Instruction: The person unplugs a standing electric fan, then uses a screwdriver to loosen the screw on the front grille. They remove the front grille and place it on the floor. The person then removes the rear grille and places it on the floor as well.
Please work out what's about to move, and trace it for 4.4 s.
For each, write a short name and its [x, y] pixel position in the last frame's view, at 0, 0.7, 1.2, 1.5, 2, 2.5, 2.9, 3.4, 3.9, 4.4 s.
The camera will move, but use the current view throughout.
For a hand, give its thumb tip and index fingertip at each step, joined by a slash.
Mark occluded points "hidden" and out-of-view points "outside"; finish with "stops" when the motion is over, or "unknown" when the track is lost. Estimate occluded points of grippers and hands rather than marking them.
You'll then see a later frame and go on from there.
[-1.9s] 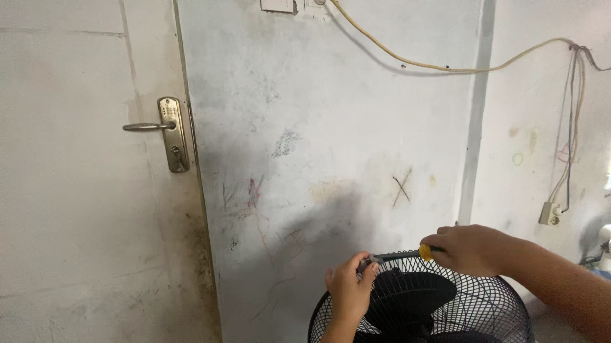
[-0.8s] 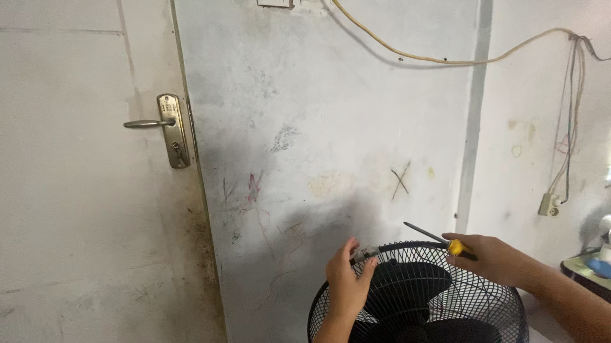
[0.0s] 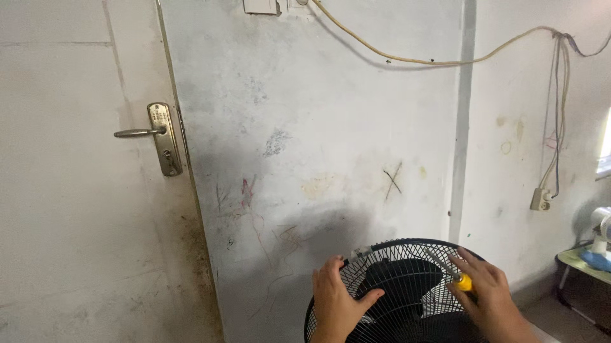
yellow and green screwdriver: [460, 280] [460, 282] [460, 285] [462, 277] [459, 280] [454, 283] [464, 288] [469, 251] [484, 247] [485, 246]
left hand: [382, 292]/[342, 262] [382, 295]/[346, 266] [374, 297]/[337, 268] [326, 287]/[321, 288] [325, 282]/[322, 284] [324, 279]/[325, 282] [326, 280]/[327, 283] [387, 290]/[353, 261] [405, 313]/[367, 265] [403, 315]/[365, 266]
right hand: [446, 291]/[451, 259] [450, 297]/[449, 258] [450, 299]/[451, 263] [451, 290]/[452, 254] [451, 293]/[452, 252] [449, 297]/[446, 254] [458, 302]/[457, 260] [461, 263]/[469, 249] [474, 259]/[477, 253] [473, 256]/[477, 251]

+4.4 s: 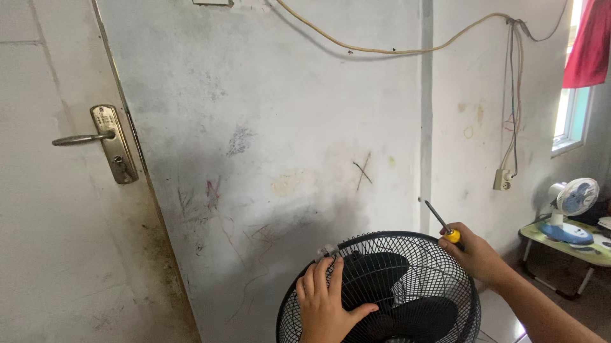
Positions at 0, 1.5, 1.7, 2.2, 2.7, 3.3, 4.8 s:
yellow and green screwdriver: [450, 233] outside outside outside hidden hidden hidden
black wire front grille: [382, 299] [360, 281] [360, 281] [360, 281] [360, 281] [361, 300] [384, 309]
black grille rim ring with clasp: [378, 297] [355, 275] [355, 275] [355, 275] [355, 275] [355, 297] [380, 304]
left hand: [376, 308]/[337, 262] outside/[544, 325] outside/[547, 330] [497, 323]/[504, 285] [405, 282]/[397, 244] [399, 292]/[390, 249] [323, 256]/[316, 255]
right hand: [440, 242]/[443, 236] outside outside [531, 311]/[536, 291] [424, 240]/[420, 228] [413, 237]/[413, 235] [352, 308]/[352, 252]

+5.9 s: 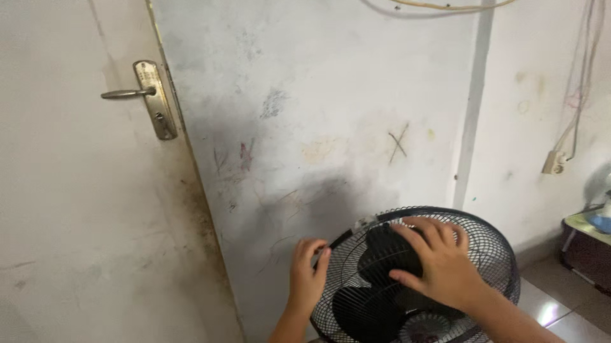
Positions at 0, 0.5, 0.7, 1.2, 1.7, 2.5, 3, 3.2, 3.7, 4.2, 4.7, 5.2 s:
black wire front grille: [418, 286] [417, 289] [415, 286] [416, 289] [415, 287] [416, 273] [417, 266] [416, 267] [416, 268] [415, 280] [420, 283] [436, 309]
black grille rim ring with clasp: [412, 279] [414, 280] [410, 279] [411, 282] [409, 279] [405, 270] [407, 259] [406, 260] [406, 265] [407, 291] [396, 296] [396, 296]
left hand: [328, 252]/[324, 248] [308, 274]/[310, 275] [306, 270]/[311, 275] [308, 264]/[319, 264] [307, 303]/[316, 304] [356, 336]/[351, 319] [366, 333]/[368, 325] [366, 331]/[365, 320] [351, 330]/[342, 314] [332, 316]/[316, 318] [348, 321]/[309, 317] [329, 323]/[333, 328]
right hand: [391, 276]/[394, 224] [384, 267]/[385, 222] [386, 269]/[391, 226] [394, 278]/[391, 230] [386, 273]/[391, 228] outside [437, 333]/outside [437, 334]/outside [437, 335]/outside [482, 337]/[470, 331] [484, 328]/[483, 328] outside

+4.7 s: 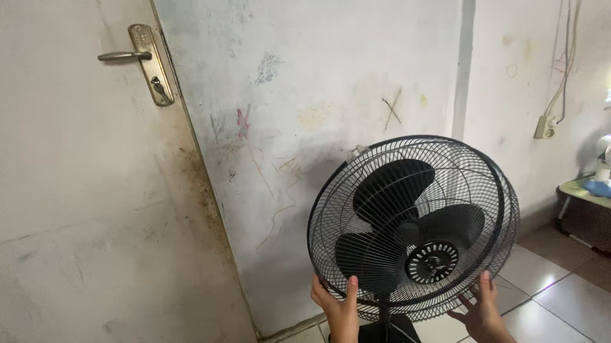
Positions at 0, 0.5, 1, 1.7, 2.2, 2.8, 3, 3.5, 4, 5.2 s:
black wire front grille: [420, 236] [437, 258] [441, 292] outside outside outside outside outside outside outside
left hand: [351, 274]/[313, 278] [332, 275]/[337, 283] [316, 277]/[324, 296] [464, 314]/[435, 326] outside outside outside outside outside outside
right hand: [485, 271]/[485, 278] [510, 299]/[509, 301] [533, 314]/[524, 312] outside/[574, 319] outside outside outside outside outside outside

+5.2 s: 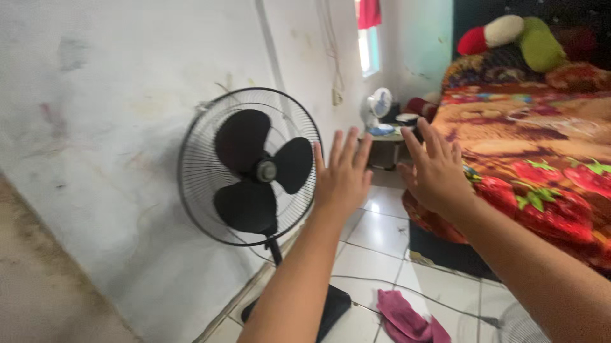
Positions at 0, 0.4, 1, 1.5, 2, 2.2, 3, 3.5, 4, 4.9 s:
black grille rim ring with clasp: [250, 167] [250, 167] [250, 167] [252, 180] [251, 176] [251, 175] [248, 176] [263, 186] [289, 168] [448, 253]
left hand: [369, 173]/[367, 133] [219, 151]/[202, 108] [190, 156]/[166, 132] [207, 144]/[185, 127] [197, 147]/[195, 141] [199, 148]/[196, 140] [197, 147]/[194, 139] [200, 156]/[197, 149] [192, 157]/[187, 153] [325, 207]/[324, 194]
right hand: [400, 169]/[406, 130] [306, 132]/[302, 86] [255, 121]/[250, 95] [248, 120]/[239, 97] [250, 109]/[243, 101] [258, 109]/[245, 99] [269, 111]/[248, 96] [281, 115]/[274, 105] [332, 88]/[340, 84] [477, 152]/[477, 148]

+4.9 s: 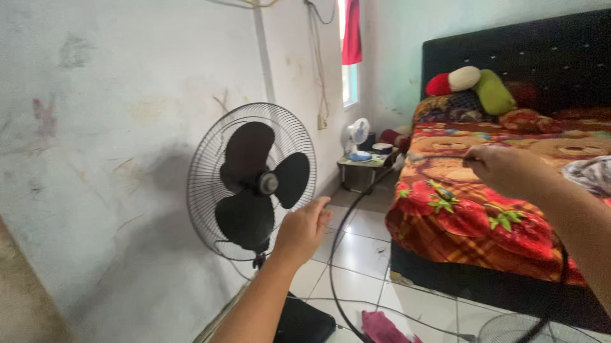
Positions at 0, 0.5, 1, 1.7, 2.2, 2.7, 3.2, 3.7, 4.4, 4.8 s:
black grille rim ring with clasp: [447, 257] [518, 276] [545, 297] outside outside hidden hidden hidden hidden hidden
left hand: [329, 210]/[328, 198] [430, 243]/[428, 218] [475, 285]/[480, 259] [472, 302]/[482, 276] [444, 275]/[450, 244] [355, 234]/[360, 203] [218, 195]/[213, 171] [186, 183]/[180, 168] [178, 187]/[173, 172] [212, 184]/[197, 191]
right hand: [468, 162]/[467, 160] [515, 232]/[511, 231] [545, 309]/[553, 301] outside [495, 283]/[489, 270] [417, 221]/[411, 210] [314, 193]/[312, 187] [274, 189]/[279, 180] [262, 199]/[276, 188] [267, 200]/[279, 187]

